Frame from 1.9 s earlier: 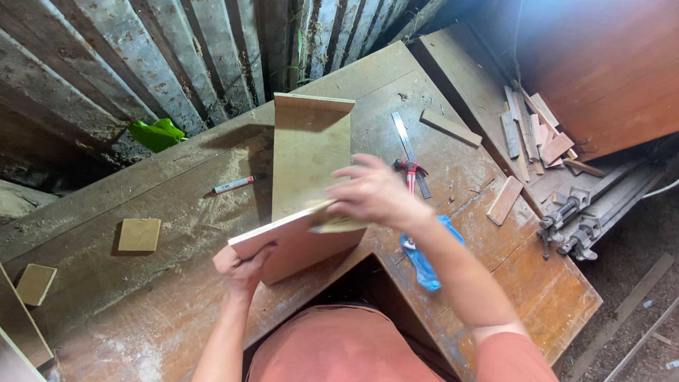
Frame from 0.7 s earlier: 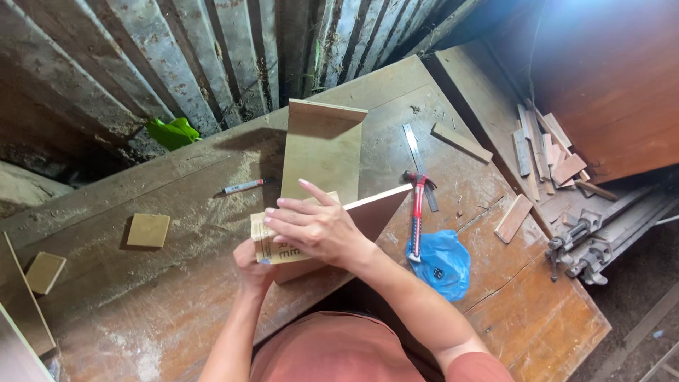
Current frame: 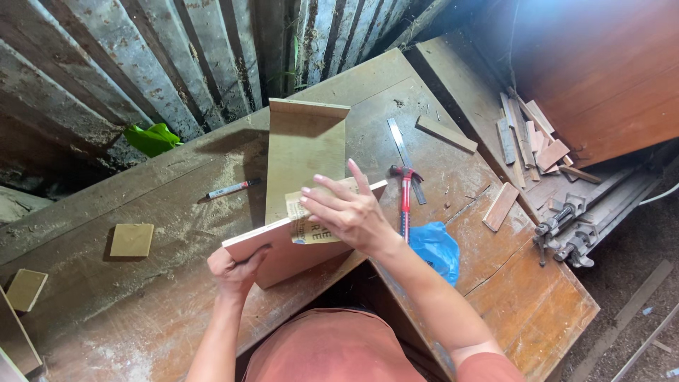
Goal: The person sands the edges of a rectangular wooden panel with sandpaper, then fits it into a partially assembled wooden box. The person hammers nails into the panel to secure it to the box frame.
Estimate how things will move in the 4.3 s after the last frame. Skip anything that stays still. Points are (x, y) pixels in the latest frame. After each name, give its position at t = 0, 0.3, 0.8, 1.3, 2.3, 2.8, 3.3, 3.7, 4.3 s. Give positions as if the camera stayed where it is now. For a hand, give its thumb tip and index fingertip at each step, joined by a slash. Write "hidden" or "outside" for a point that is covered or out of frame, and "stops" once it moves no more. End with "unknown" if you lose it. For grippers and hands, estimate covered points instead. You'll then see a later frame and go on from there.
sheet of sandpaper: (318, 214) (370, 193) (373, 198) (370, 196) (393, 199) (361, 206) (346, 217) (359, 211) (283, 255)
left hand: (269, 246)/(260, 237) (269, 246)/(258, 239) (273, 247)/(263, 239) (274, 248)/(263, 240) (277, 248)/(265, 239) (272, 253)/(263, 245) (261, 255)/(248, 247) (263, 254)/(250, 246) (270, 255)/(262, 253)
right hand: (316, 218)/(307, 204) (359, 193)/(353, 176) (367, 188)/(362, 174) (368, 198)/(372, 178) (329, 214)/(331, 201) (358, 208)/(369, 183) (339, 211)/(362, 202) (350, 209)/(368, 197) (276, 262)/(303, 247)

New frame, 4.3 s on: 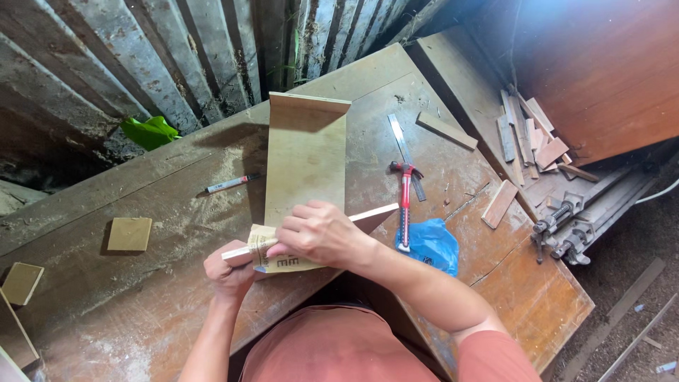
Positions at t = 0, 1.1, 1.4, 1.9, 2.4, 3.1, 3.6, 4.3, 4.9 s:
rectangular plywood panel: (310, 242) (314, 241) (313, 237) (271, 243) (263, 248) (247, 241) (255, 229) (292, 249) (274, 239)
sheet of sandpaper: (278, 250) (320, 236) (242, 261) (377, 191) (316, 192) (356, 174) (372, 178) (391, 176) (373, 161)
left hand: (265, 251)/(257, 249) (276, 254)/(268, 251) (274, 250)/(266, 243) (224, 251)/(213, 246) (219, 251)/(212, 247) (181, 251)/(185, 250) (177, 258)/(192, 255) (229, 259)/(242, 258) (248, 284)/(232, 265)
right hand: (271, 257)/(298, 243) (309, 243)/(321, 226) (238, 265)/(263, 251) (371, 178)/(374, 175) (322, 196)/(329, 182) (354, 190)/(347, 184) (380, 188)/(360, 174) (393, 189)/(367, 193) (369, 180)/(377, 164)

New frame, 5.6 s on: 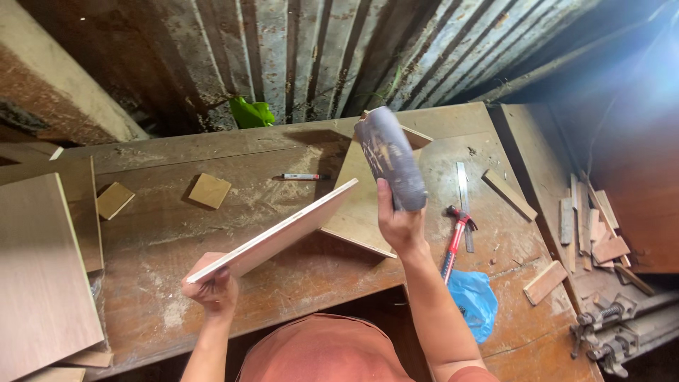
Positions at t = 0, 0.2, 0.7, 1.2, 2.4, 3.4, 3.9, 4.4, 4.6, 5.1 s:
rectangular plywood panel: (278, 233) (268, 239) (250, 249) (248, 257) (251, 253) (268, 252) (270, 254) (279, 251) (283, 251) (294, 250)
sheet of sandpaper: (389, 159) (334, 178) (303, 194) (285, 226) (278, 216) (248, 255) (323, 232) (288, 242) (335, 220) (241, 279)
left hand: (226, 267)/(230, 256) (222, 270)/(222, 263) (202, 271)/(201, 268) (195, 276)/(201, 271) (204, 273)/(206, 272) (221, 279)/(222, 276) (220, 272)/(226, 273) (232, 274)/(231, 270) (232, 271)/(233, 272) (253, 272)/(240, 271)
right hand: (381, 180)/(383, 164) (333, 194)/(329, 163) (318, 226)/(277, 202) (296, 251)/(275, 239) (261, 253)/(241, 220) (235, 271)/(244, 246) (306, 238)/(319, 222) (273, 254)/(292, 237) (324, 233)/(341, 215) (229, 287)/(248, 264)

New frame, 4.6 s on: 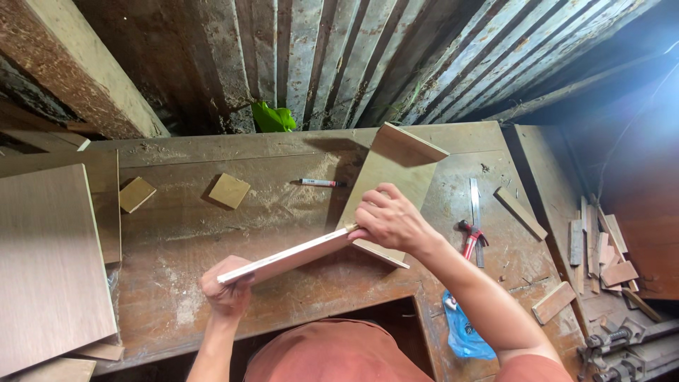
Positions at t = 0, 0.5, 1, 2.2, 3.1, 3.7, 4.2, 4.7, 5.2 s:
rectangular plywood panel: (303, 253) (314, 253) (319, 241) (323, 246) (320, 238) (331, 244) (334, 248) (337, 245) (330, 245)
sheet of sandpaper: (358, 225) (265, 278) (261, 260) (234, 271) (242, 264) (249, 271) (261, 280) (295, 252) (306, 253)
left hand: (255, 270)/(253, 271) (273, 272)/(259, 271) (276, 259)/(268, 251) (284, 267)/(276, 260) (273, 251)/(267, 250) (294, 267)/(287, 258) (269, 261)/(283, 250) (272, 273)/(272, 258) (258, 261)/(261, 255)
right hand: (347, 237)/(364, 220) (253, 284)/(272, 263) (264, 277)/(264, 233) (242, 274)/(256, 262) (242, 266)/(242, 245) (250, 274)/(256, 259) (251, 285)/(241, 249) (276, 256)/(271, 219) (288, 257)/(291, 227)

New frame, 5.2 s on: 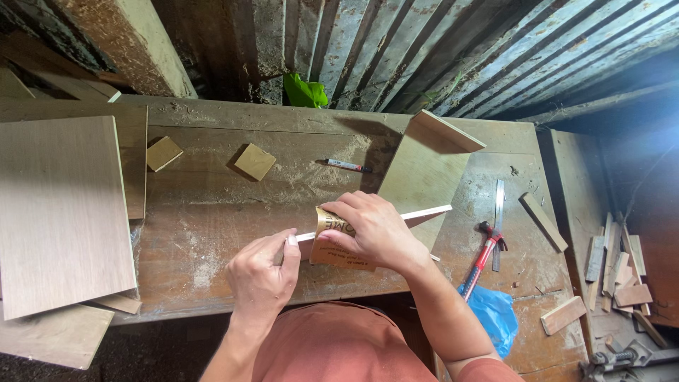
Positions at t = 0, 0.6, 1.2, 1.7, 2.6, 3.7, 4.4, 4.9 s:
rectangular plywood panel: (363, 230) (362, 229) (361, 229) (362, 229) (362, 228) (362, 239) (374, 248) (369, 243)
sheet of sandpaper: (339, 236) (336, 237) (337, 237) (337, 238) (336, 236) (277, 246) (331, 260) (337, 233)
left hand: (290, 237)/(291, 231) (285, 236)/(278, 248) (285, 236)/(280, 251) (283, 236)/(280, 250) (285, 236)/(276, 250) (309, 248)/(306, 243) (320, 259)/(312, 254) (316, 254)/(313, 249)
right hand: (321, 237)/(327, 207) (320, 238)/(326, 209) (320, 239)/(327, 210) (321, 238)/(328, 210) (320, 237)/(327, 209) (273, 261)/(279, 235) (317, 270)/(311, 218) (326, 262)/(320, 245)

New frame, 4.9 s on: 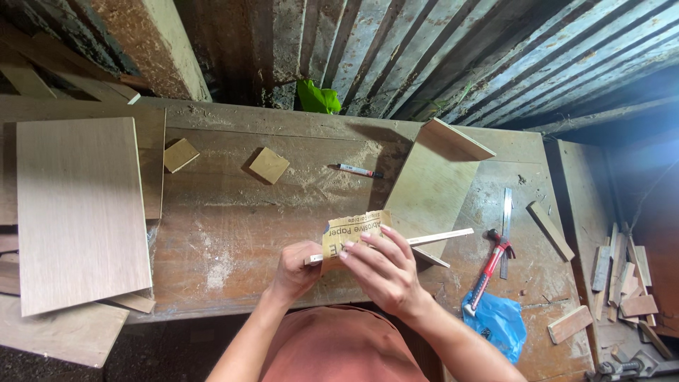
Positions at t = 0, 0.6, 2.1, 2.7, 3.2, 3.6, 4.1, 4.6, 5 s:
rectangular plywood panel: (384, 248) (371, 235) (362, 227) (381, 230) (376, 234) (377, 229) (379, 227) (356, 224) (347, 227)
sheet of sandpaper: (355, 238) (322, 242) (299, 234) (327, 222) (381, 208) (305, 225) (325, 216) (268, 226) (368, 190)
left hand: (331, 258)/(329, 254) (328, 256)/(326, 253) (303, 233)/(318, 223) (333, 248)/(330, 231) (341, 246)/(339, 238) (328, 249)/(329, 236) (331, 240)/(340, 235) (304, 250)/(305, 236) (313, 242)/(309, 233)
right hand: (344, 267)/(340, 250) (324, 268)/(312, 230) (296, 249)/(283, 226) (325, 244)/(317, 216) (390, 233)/(390, 203) (319, 246)/(304, 227) (319, 242)/(325, 217) (288, 256)/(273, 231) (367, 218)/(364, 196)

